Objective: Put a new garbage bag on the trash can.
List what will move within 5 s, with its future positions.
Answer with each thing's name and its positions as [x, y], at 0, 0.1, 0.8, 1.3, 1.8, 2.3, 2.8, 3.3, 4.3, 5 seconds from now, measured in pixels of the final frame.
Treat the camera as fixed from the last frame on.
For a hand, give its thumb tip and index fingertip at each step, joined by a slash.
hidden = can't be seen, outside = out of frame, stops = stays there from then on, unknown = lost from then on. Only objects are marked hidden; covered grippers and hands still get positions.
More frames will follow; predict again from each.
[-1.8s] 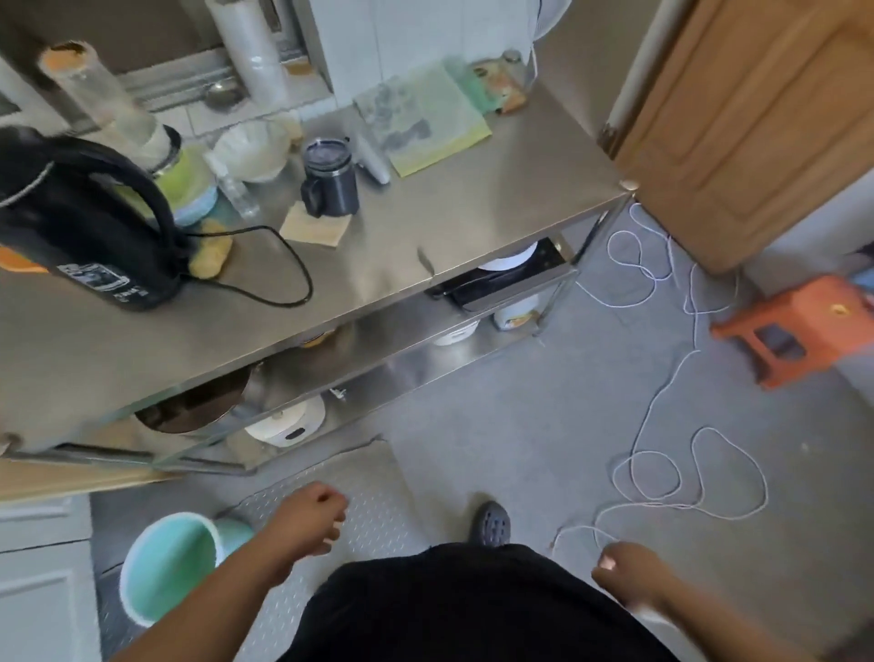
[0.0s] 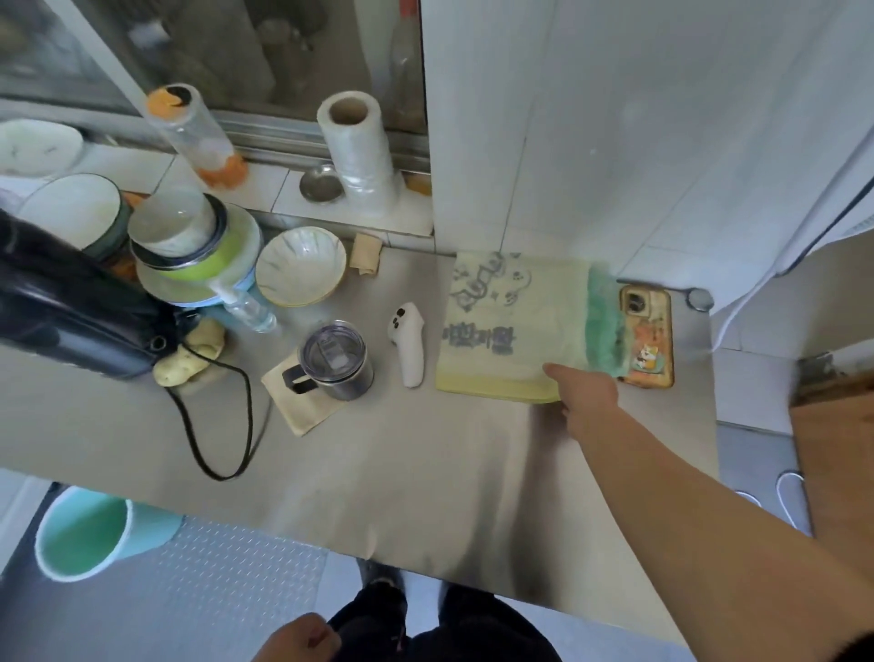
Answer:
pale yellow printed garbage bag: [512, 328] [511, 325] [512, 330] [406, 339] outside outside outside outside outside outside
right hand: [539, 365]/[556, 378] [535, 357]/[549, 361] [523, 320]/[529, 341] [338, 349]/[337, 343] outside outside outside outside outside outside

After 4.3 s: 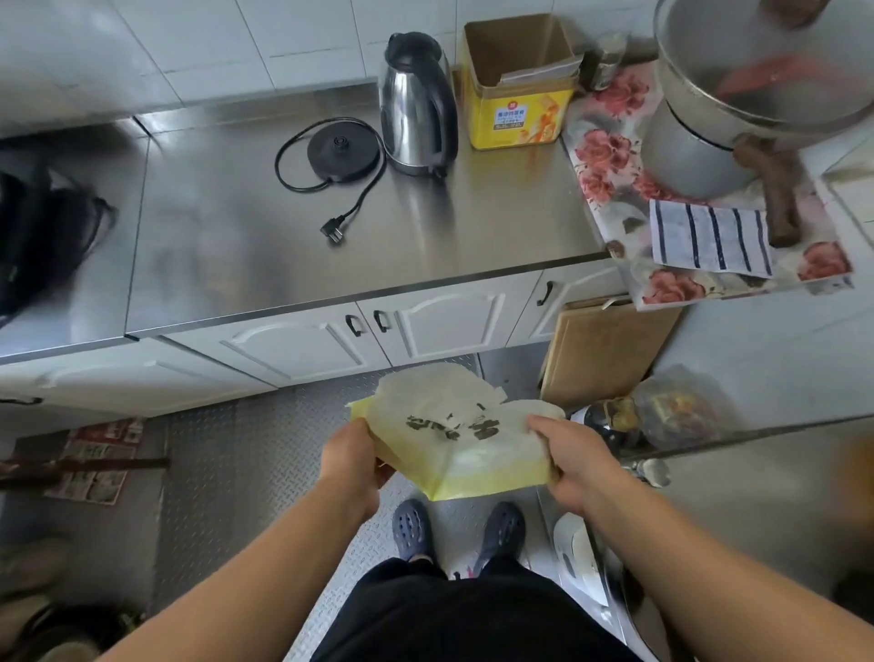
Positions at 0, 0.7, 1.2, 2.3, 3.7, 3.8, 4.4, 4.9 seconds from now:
pale yellow printed garbage bag: [457, 434] [454, 456] [397, 422] [424, 478] [442, 483] [445, 484] [469, 454] [470, 447]
left hand: [374, 437]/[388, 422] [369, 400]/[378, 416] [362, 403]/[373, 395] [380, 461]/[352, 452] [382, 446]/[386, 450] [391, 444]/[396, 451] [441, 427]/[432, 431] [443, 425]/[428, 421]
right hand: [521, 426]/[519, 424] [500, 464]/[531, 433] [408, 435]/[438, 450] [496, 440]/[502, 437] [495, 498]/[486, 468] [495, 498]/[491, 467] [496, 441]/[502, 450] [497, 438]/[521, 437]

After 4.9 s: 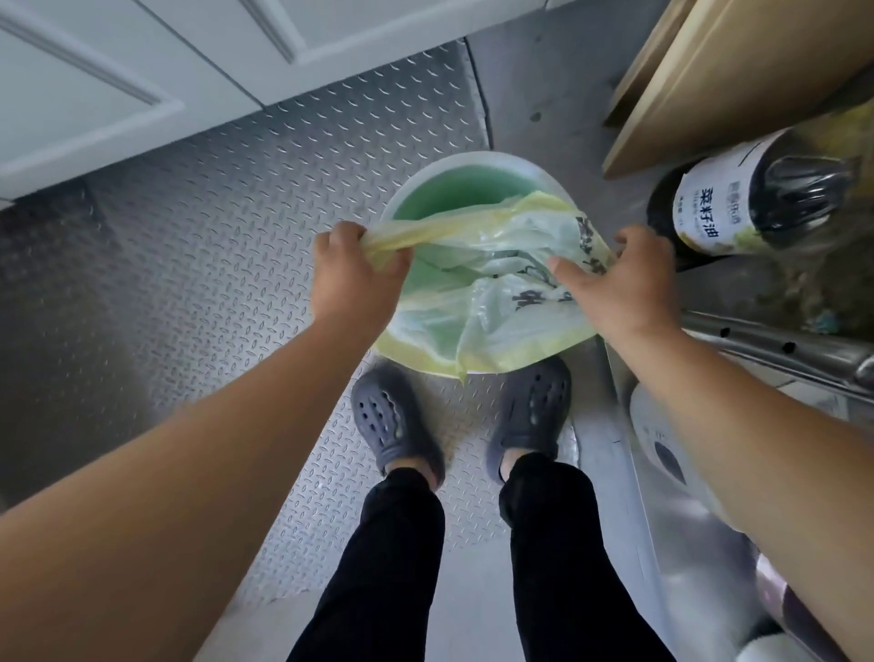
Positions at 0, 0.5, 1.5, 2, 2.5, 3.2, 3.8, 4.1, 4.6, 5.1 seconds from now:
pale yellow printed garbage bag: [481, 289] [473, 295] [465, 290] [467, 281] [495, 272] [479, 264] [476, 268] [477, 273] [475, 246] [478, 277]
mint green trash can: [478, 246] [478, 246] [478, 246] [478, 246] [478, 246] [478, 246] [476, 238] [473, 258] [478, 271] [478, 271]
left hand: [404, 246]/[365, 238] [393, 339]/[357, 316] [355, 277]/[379, 268] [392, 288]/[380, 225] [432, 241]/[430, 193] [401, 165]/[418, 178] [373, 268]/[382, 262] [372, 262]/[390, 260] [461, 274]/[475, 278] [469, 339]/[458, 330]
right hand: [550, 260]/[608, 248] [546, 334]/[556, 323] [589, 318]/[589, 291] [542, 268]/[543, 246] [575, 194]/[565, 188] [539, 158]/[540, 154] [566, 233]/[547, 242] [569, 248]/[550, 243] [497, 259]/[476, 260] [469, 251]/[467, 247]

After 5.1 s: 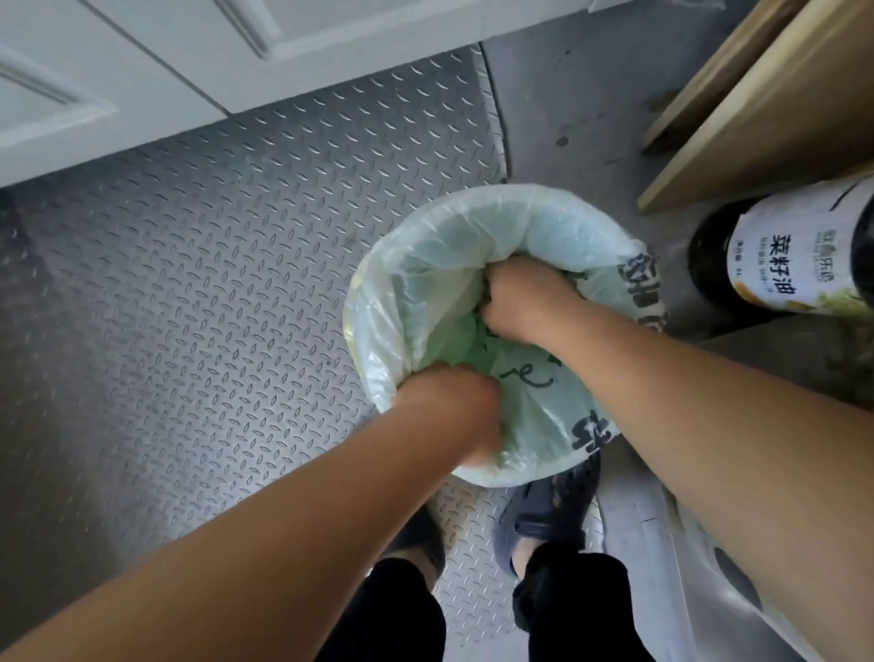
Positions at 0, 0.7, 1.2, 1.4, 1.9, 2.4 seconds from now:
pale yellow printed garbage bag: [503, 338] [509, 329] [506, 331] [531, 337] [507, 330] [503, 330]
left hand: [490, 422]/[474, 406] [483, 375]/[494, 372] [481, 306]/[484, 283] [452, 292]/[479, 281] [374, 330]/[400, 324] [373, 348]/[390, 346]
right hand: [489, 303]/[486, 298] [500, 324]/[493, 318] [530, 362]/[526, 364] [619, 331]/[596, 318] [617, 335]/[594, 330] [624, 326]/[585, 322]

